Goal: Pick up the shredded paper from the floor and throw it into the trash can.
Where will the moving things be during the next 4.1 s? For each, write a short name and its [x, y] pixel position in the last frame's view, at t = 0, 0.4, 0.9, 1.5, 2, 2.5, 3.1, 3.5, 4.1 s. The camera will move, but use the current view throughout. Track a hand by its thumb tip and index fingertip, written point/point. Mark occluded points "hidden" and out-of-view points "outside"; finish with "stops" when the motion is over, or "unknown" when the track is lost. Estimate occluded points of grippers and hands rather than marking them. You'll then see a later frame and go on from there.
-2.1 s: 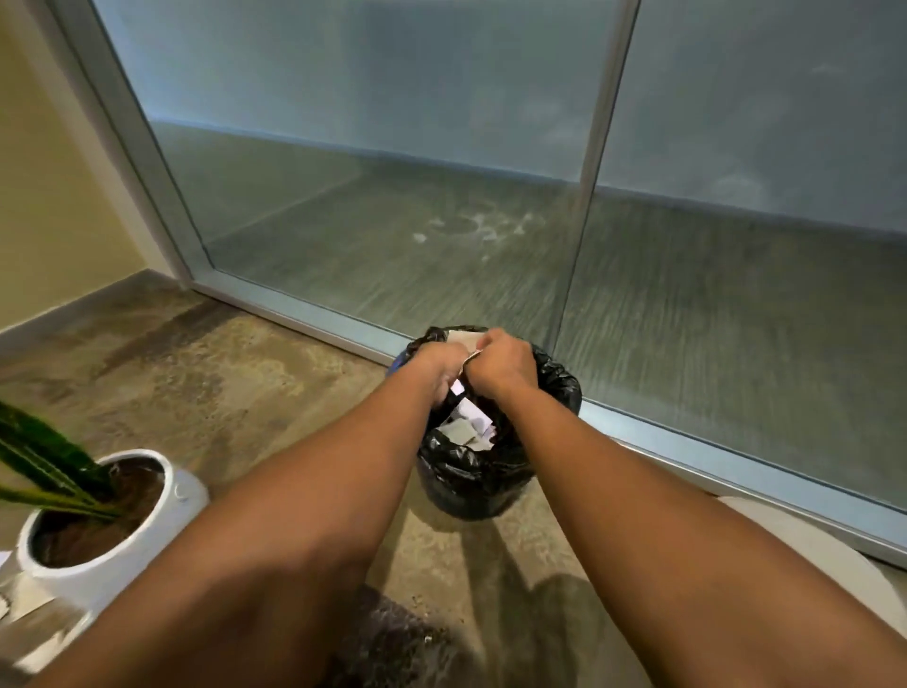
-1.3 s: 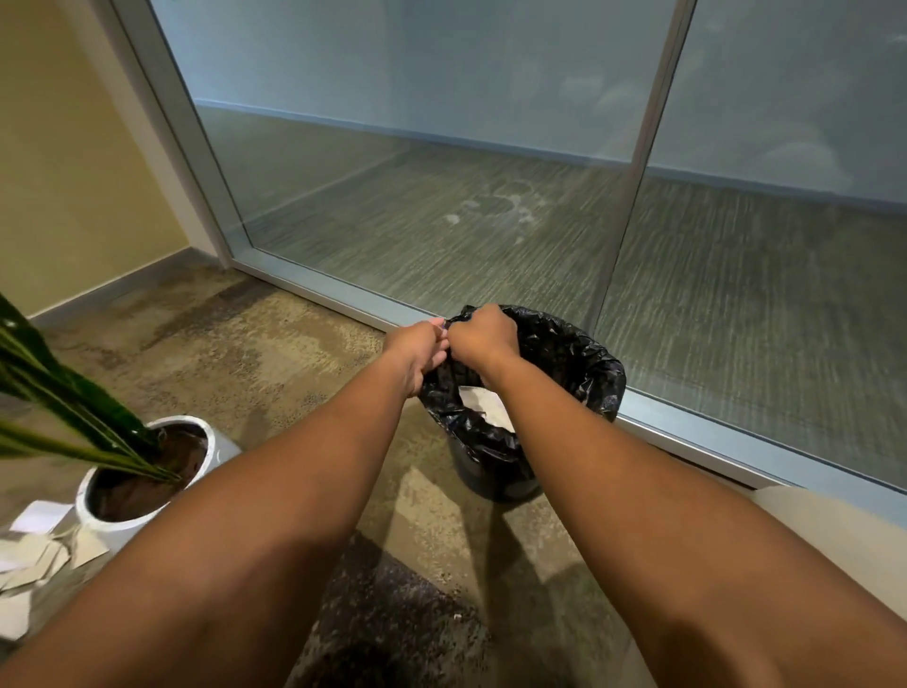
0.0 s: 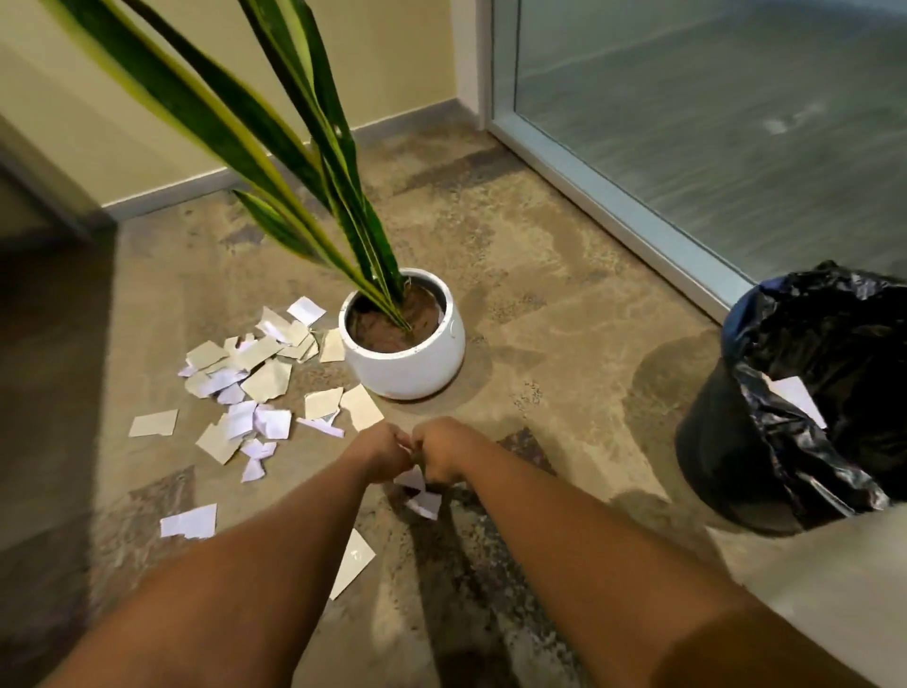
beige paper scraps: [351, 562] [351, 562] [347, 561] [330, 539] [335, 525] [418, 455] [593, 338] [790, 300] [834, 428]
small white paper scrap: [418, 492] [404, 497] [394, 515] [387, 511] [394, 504] [449, 450] [631, 348] [848, 330] hidden
left hand: [410, 464]/[419, 460] [364, 567]/[354, 503] [347, 544]/[350, 521] [314, 520]/[314, 512] [313, 512]/[314, 511] [403, 441]/[404, 430] [596, 322]/[579, 330] [806, 289]/[765, 283] [805, 295]/[787, 289]
right hand: [426, 478]/[418, 450] [428, 509]/[398, 474] [405, 509]/[390, 518] [402, 498]/[385, 509] [412, 491]/[394, 495] [467, 437]/[456, 437] [648, 360]/[633, 352] [869, 335]/[840, 316] [880, 376]/[849, 362]

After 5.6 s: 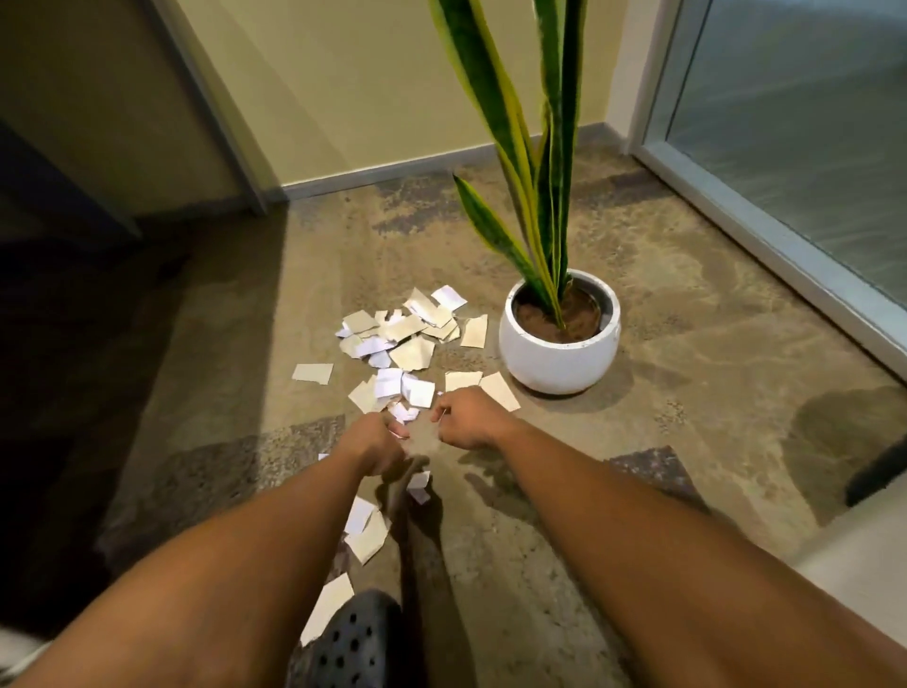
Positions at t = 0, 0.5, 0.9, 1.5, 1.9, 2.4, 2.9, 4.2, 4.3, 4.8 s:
bunch of white and beige paper scraps: [364, 526] [364, 526] [349, 516] [344, 516] [347, 526] [359, 505] [368, 476] [618, 400] [660, 388] outside
left hand: [399, 453]/[406, 445] [340, 557]/[334, 483] [335, 546]/[349, 478] [341, 537]/[349, 500] [341, 560]/[341, 488] [367, 526]/[359, 519] [373, 484]/[358, 462] [611, 402]/[596, 382] [655, 393]/[637, 375] outside
right hand: [448, 427]/[433, 424] [412, 494]/[397, 467] [408, 498]/[391, 488] [350, 541]/[371, 497] [367, 539]/[375, 504] [376, 519]/[384, 506] [397, 482]/[390, 481] [657, 408]/[638, 397] [689, 399]/[675, 390] outside

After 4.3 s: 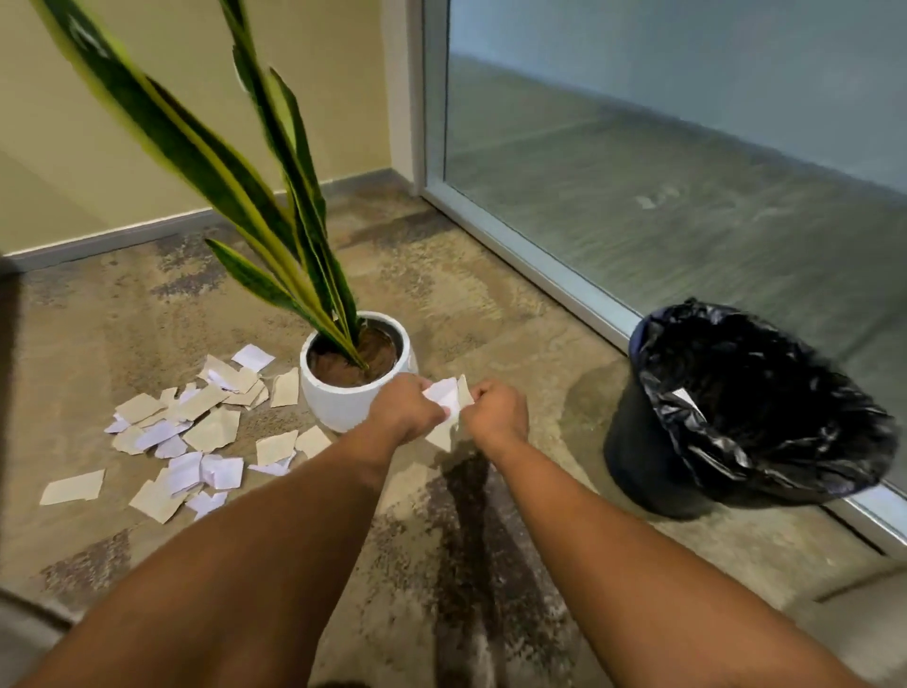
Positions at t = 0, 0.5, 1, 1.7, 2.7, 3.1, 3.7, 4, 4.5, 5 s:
bunch of white and beige paper scraps: [448, 407] [618, 297] [712, 410] hidden hidden hidden hidden hidden hidden hidden
handful of white and beige paper scraps: [200, 474] [200, 474] [200, 474] [200, 474] [200, 474] [200, 474] [238, 468] [243, 473] stops
left hand: [448, 412]/[435, 398] [604, 331]/[612, 323] [725, 337]/[687, 333] [492, 374]/[495, 376] [278, 470]/[247, 441] [260, 493]/[174, 471] [246, 491]/[217, 454] [233, 498]/[224, 479] [239, 465]/[230, 501] [251, 486]/[206, 482]
right hand: [472, 411]/[461, 406] [631, 322]/[624, 318] [726, 357]/[733, 367] [510, 376]/[502, 373] [267, 471]/[288, 441] [283, 495]/[292, 438] [272, 474]/[249, 445] [268, 468]/[267, 460] [277, 487]/[279, 472] [270, 490]/[274, 471]

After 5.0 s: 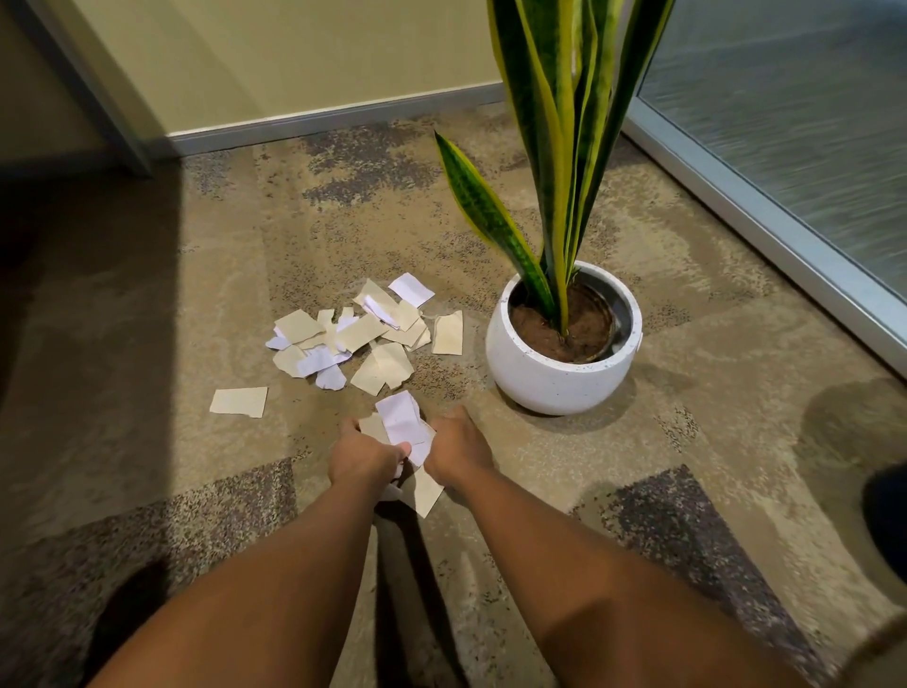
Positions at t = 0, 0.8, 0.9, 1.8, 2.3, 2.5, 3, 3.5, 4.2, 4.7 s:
handful of white and beige paper scraps: [405, 428] [466, 441] [488, 447] [822, 390] outside outside outside outside hidden hidden
left hand: [409, 444]/[360, 426] [443, 464]/[432, 470] [459, 474]/[444, 474] [740, 410]/[729, 405] outside outside outside outside [571, 399]/[566, 401] [424, 468]/[415, 449]
right hand: [432, 455]/[433, 432] [501, 467]/[499, 435] [528, 477]/[529, 434] outside outside outside outside outside [595, 409]/[588, 405] [478, 442]/[470, 438]

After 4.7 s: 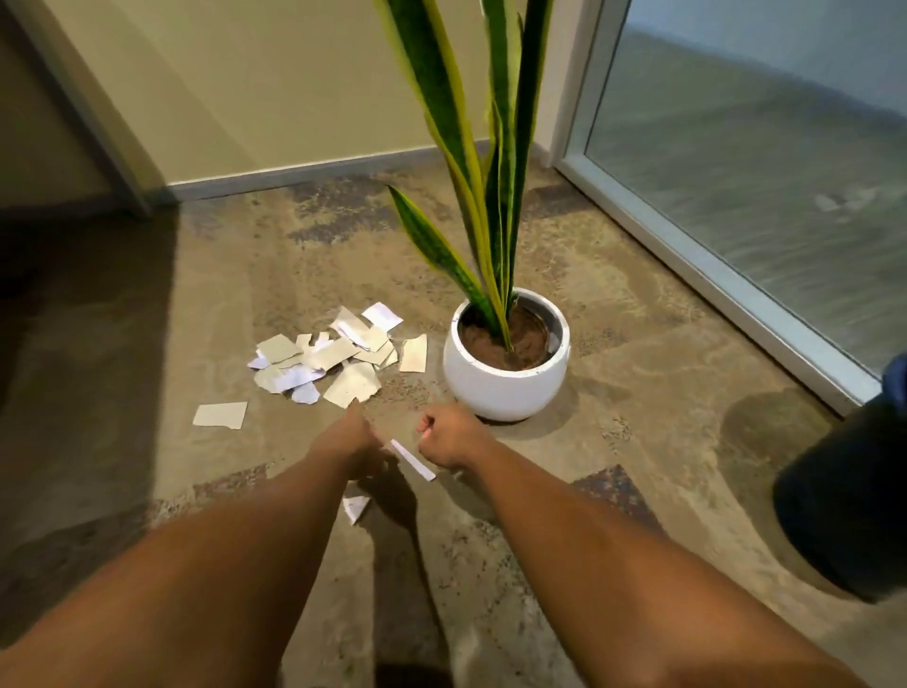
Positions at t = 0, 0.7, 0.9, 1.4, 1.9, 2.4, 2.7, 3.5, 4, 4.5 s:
small bunch of beige and white paper scraps: [353, 384] [353, 384] [353, 384] [333, 399] [371, 425] [411, 459] [446, 462] [717, 416] outside outside
left hand: [382, 467]/[376, 452] [343, 453]/[323, 452] [318, 405]/[300, 406] [265, 398]/[242, 403] [270, 408]/[265, 416] [335, 436]/[325, 448] [397, 453]/[373, 455] [692, 406]/[670, 406] outside outside
right hand: [428, 441]/[423, 439] [393, 437]/[395, 436] [346, 394]/[355, 401] [336, 401]/[330, 394] [353, 402]/[360, 398] [395, 449]/[397, 444] [431, 450]/[427, 445] [732, 404]/[733, 392] outside outside

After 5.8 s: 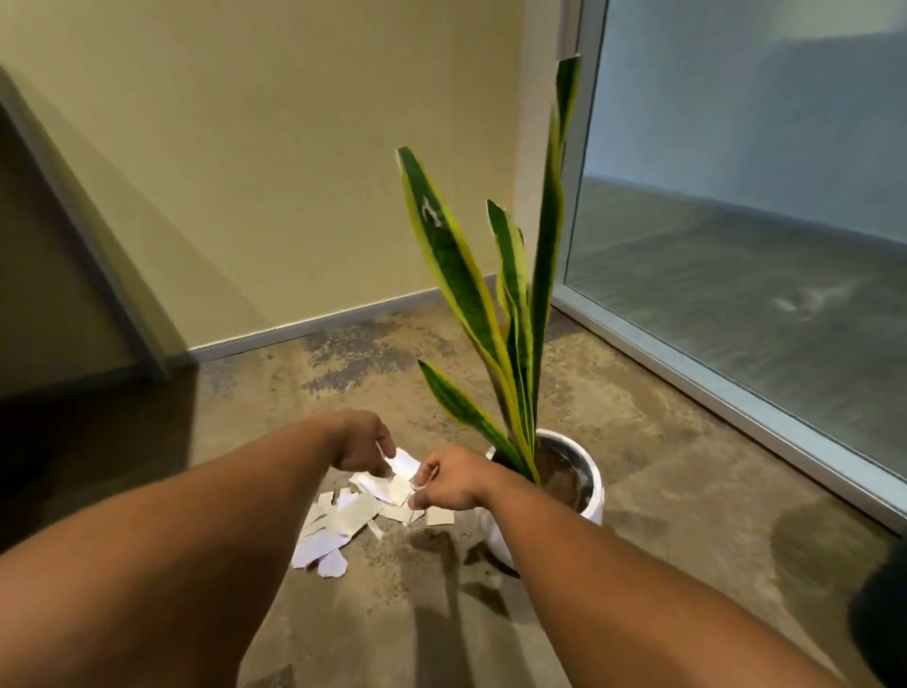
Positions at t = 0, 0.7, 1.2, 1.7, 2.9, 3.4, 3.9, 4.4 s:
bunch of mostly beige paper scraps: [395, 489] [409, 478] [413, 491] [402, 501] [405, 527] [428, 522] [522, 520] [723, 484]
left hand: [388, 471]/[391, 454] [395, 494]/[403, 446] [395, 497]/[410, 462] [389, 500]/[383, 488] [371, 515]/[367, 503] [375, 523]/[376, 536] [499, 526]/[486, 530] [703, 491]/[685, 503]
right hand: [408, 506]/[418, 492] [389, 509]/[422, 466] [397, 498]/[426, 474] [396, 505]/[418, 478] [428, 536]/[420, 524] [457, 526]/[447, 509] [557, 525]/[550, 519] [791, 496]/[762, 483]

